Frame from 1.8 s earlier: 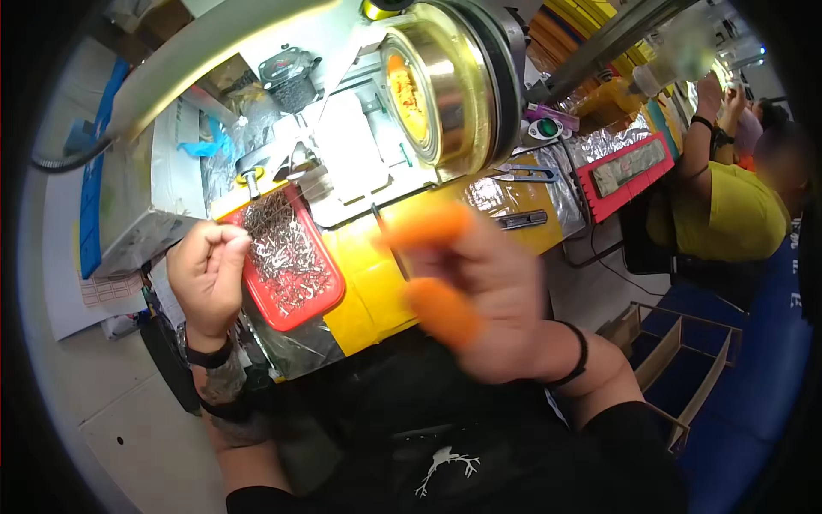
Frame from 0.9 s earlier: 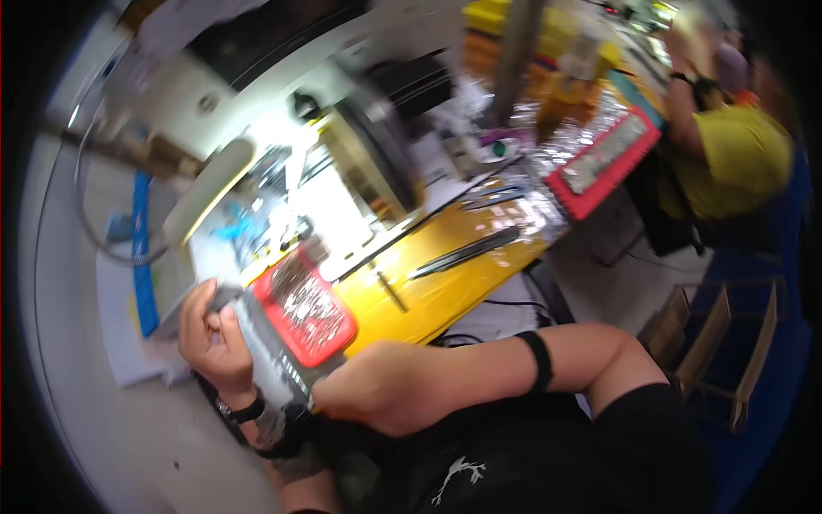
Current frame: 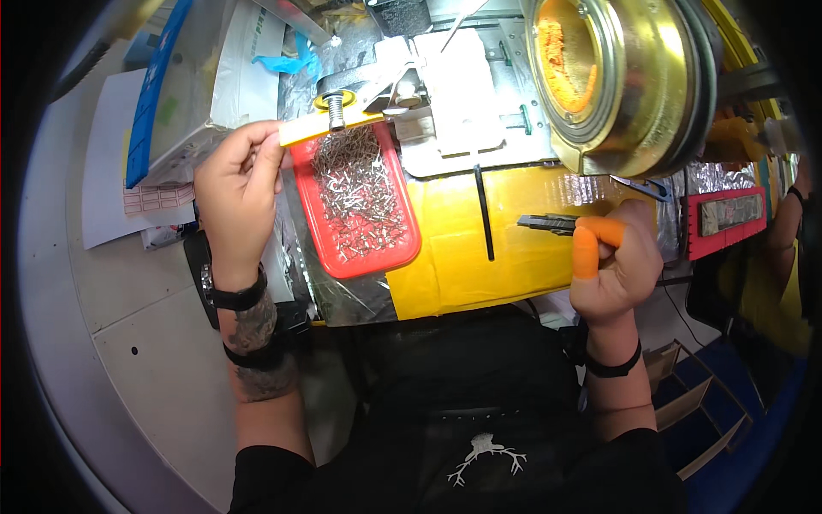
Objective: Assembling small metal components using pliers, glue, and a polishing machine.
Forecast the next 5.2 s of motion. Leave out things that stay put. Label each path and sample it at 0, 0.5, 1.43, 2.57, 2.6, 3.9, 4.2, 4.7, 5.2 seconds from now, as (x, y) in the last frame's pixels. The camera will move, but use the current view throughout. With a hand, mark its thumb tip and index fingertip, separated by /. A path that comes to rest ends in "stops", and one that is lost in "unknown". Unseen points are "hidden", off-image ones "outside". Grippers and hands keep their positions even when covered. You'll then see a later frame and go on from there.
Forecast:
small metal component: hidden (342, 208) (328, 206) (322, 208) (327, 208) (412, 66) (416, 61) hidden hidden
yellow clamp lever: (321, 125) (322, 121) (322, 121) (322, 121) (322, 121) hidden (358, 115) (353, 116) (375, 122)
left hand: (278, 135)/(285, 127) (325, 206)/(322, 199) (318, 211)/(312, 209) (308, 216)/(299, 204) (315, 216)/(306, 202) (341, 70)/(360, 52) (348, 124)/(382, 67) (351, 138)/(376, 70) (378, 146)/(337, 37)
right hand: (576, 225)/(588, 226) (577, 224)/(587, 224) (490, 279)/(500, 272) (340, 215)/(346, 207) (345, 212)/(352, 206) (430, 68)/(419, 77) (436, 68)/(428, 67) (416, 85)/(415, 78) (416, 96)/(411, 72)

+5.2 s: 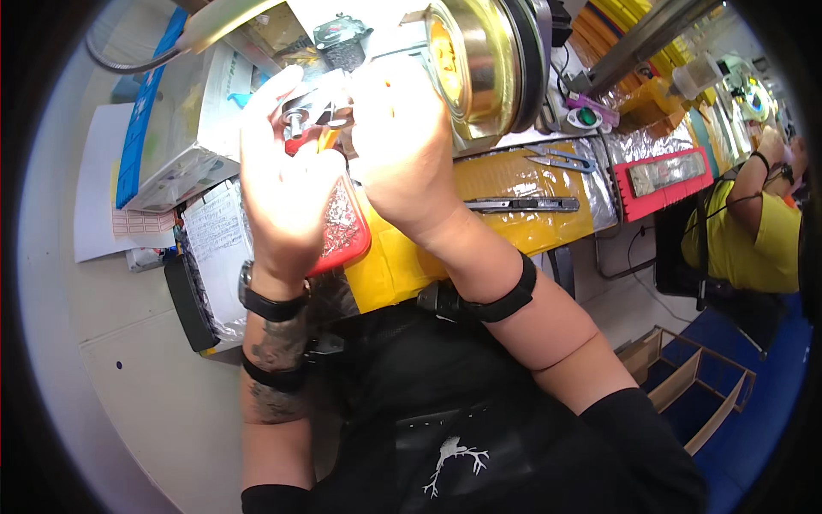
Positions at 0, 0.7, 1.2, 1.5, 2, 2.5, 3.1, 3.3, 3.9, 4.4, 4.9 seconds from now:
left hand: (328, 153)/(296, 75) (283, 114)/(275, 91) (416, 178)/(399, 179) (260, 145)/(257, 142) (289, 151)/(283, 149) (296, 156)/(290, 153) (286, 89)/(300, 73) (306, 95)/(309, 90) (350, 221)/(314, 202) (343, 73)/(344, 59) (309, 149)/(304, 125)
right hand: (353, 113)/(348, 95) (371, 203)/(368, 196) (620, 78)/(601, 59) (602, 64)/(588, 47) (601, 61)/(589, 47) (596, 69)/(588, 53) (447, 245)/(453, 231) (383, 262)/(388, 248) (361, 136)/(354, 138) (363, 78)/(369, 72) (425, 238)/(420, 227)

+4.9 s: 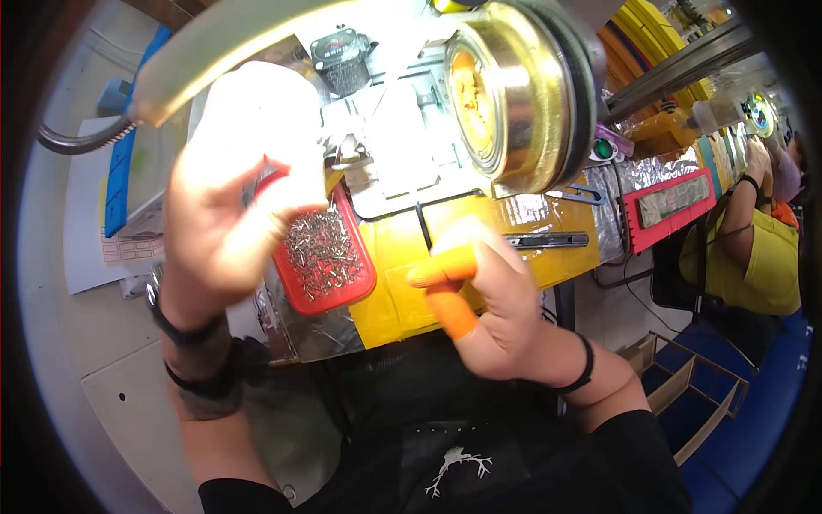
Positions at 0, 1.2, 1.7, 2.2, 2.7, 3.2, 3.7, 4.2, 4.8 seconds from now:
thin black pick tool: hidden (442, 225) (450, 218) (420, 230) (424, 242) stops
left hand: (309, 196)/(302, 168) (358, 282)/(352, 274) (355, 271)/(346, 257) (350, 255)/(343, 246) (347, 247)/(340, 243) (277, 270)/(257, 258) (250, 167)/(258, 173) (248, 175)/(259, 180) (309, 166)/(306, 163)
right hand: (436, 287)/(432, 278) (436, 223)/(439, 205) (442, 284)/(449, 204) (451, 258)/(433, 246) (607, 186)/(611, 154) (579, 206)/(590, 192) (590, 198)/(604, 195) (595, 194)/(610, 194) (596, 192)/(610, 190)

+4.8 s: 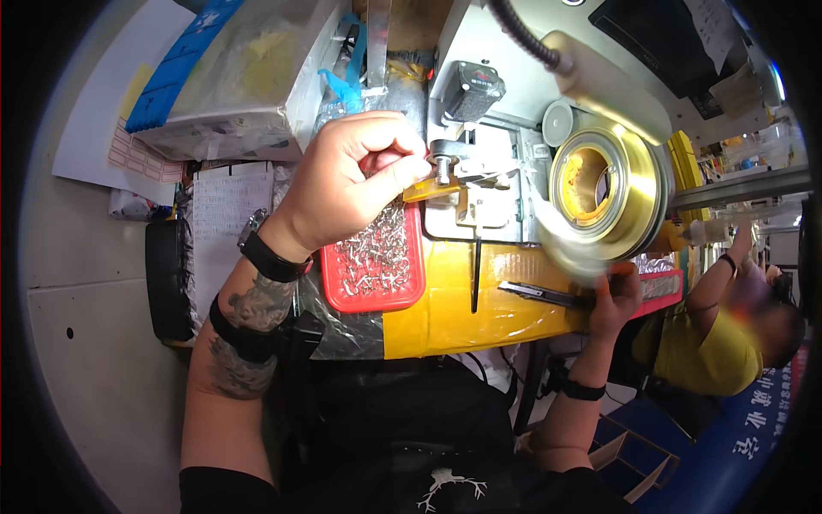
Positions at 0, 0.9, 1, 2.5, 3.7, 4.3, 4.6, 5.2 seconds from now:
blue thread snips: hidden hidden hidden hidden (504, 254) (502, 242) (527, 321) (572, 275)
left hand: (415, 168)/(412, 164) (414, 147)/(418, 170) (415, 150)/(418, 171) (405, 171)/(407, 167) (506, 128)/(481, 114) (496, 120)/(456, 127) (294, 30)/(315, 38) outside
right hand: (597, 272)/(608, 273) (595, 273)/(607, 271) (595, 273)/(607, 271) (591, 272)/(604, 269) (525, 205)/(499, 236) (518, 197)/(514, 226) (529, 287)/(497, 326) (559, 301)/(576, 273)

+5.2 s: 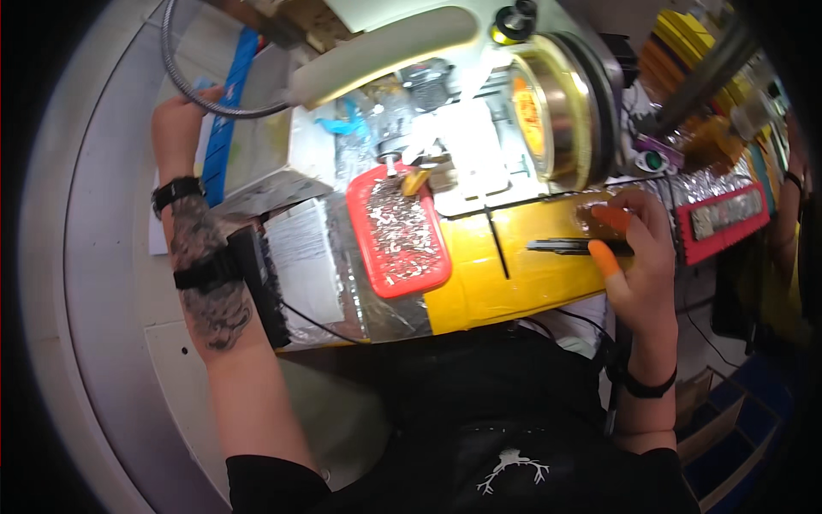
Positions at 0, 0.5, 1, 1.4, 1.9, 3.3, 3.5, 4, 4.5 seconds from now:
translucent glue bottle: hidden hidden hidden hidden hidden hidden (736, 232) (587, 148) (593, 141)
yellow clamp lever: (414, 181) (414, 181) (399, 186) (380, 173) (356, 181) stops
left hand: (213, 89)/(204, 92) (191, 97)/(184, 114) (406, 191)/(388, 135) (369, 181)/(385, 129) (445, 106)/(445, 45) (454, 185)/(458, 176) (457, 187)/(461, 183) (453, 191)/(456, 187) (454, 191)/(457, 189)
right hand: (596, 247)/(603, 210) (444, 288)/(444, 269) (428, 149)/(432, 151) (436, 138)/(436, 140) (443, 149)/(438, 149) unknown

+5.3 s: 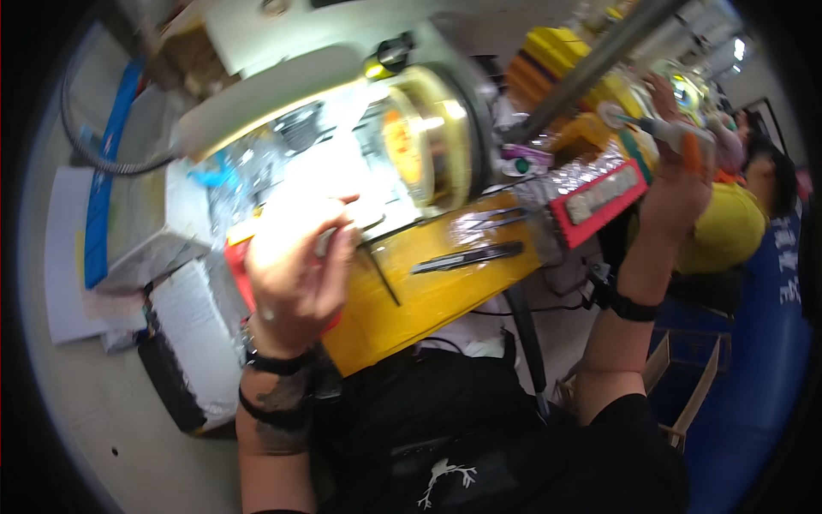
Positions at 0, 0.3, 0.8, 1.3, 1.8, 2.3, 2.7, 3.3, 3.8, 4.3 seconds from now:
black utility knife: (469, 257) (469, 257) (469, 257) (515, 254) (474, 255) (448, 261) (460, 261) (466, 256) (477, 259) (477, 259)
translucent glue bottle: (668, 134) (661, 106) hidden hidden hidden hidden hidden hidden hidden hidden
left hand: (335, 229)/(343, 221) (328, 228)/(331, 227) (326, 222)/(329, 218) (342, 230)/(345, 220) (339, 233)/(340, 224) (348, 233)/(347, 229) (344, 233)/(345, 227) (345, 227)/(347, 219) (366, 159)/(369, 161) (465, 305)/(476, 270)
right hand: (699, 151)/(700, 125) (672, 103)/(672, 93) (521, 254)/(527, 223) (525, 270)/(530, 242) (457, 315)/(478, 255) (433, 306)/(459, 255) (436, 294)/(461, 260) (515, 245)/(525, 212) (407, 143)/(389, 131) (562, 206)/(557, 209)

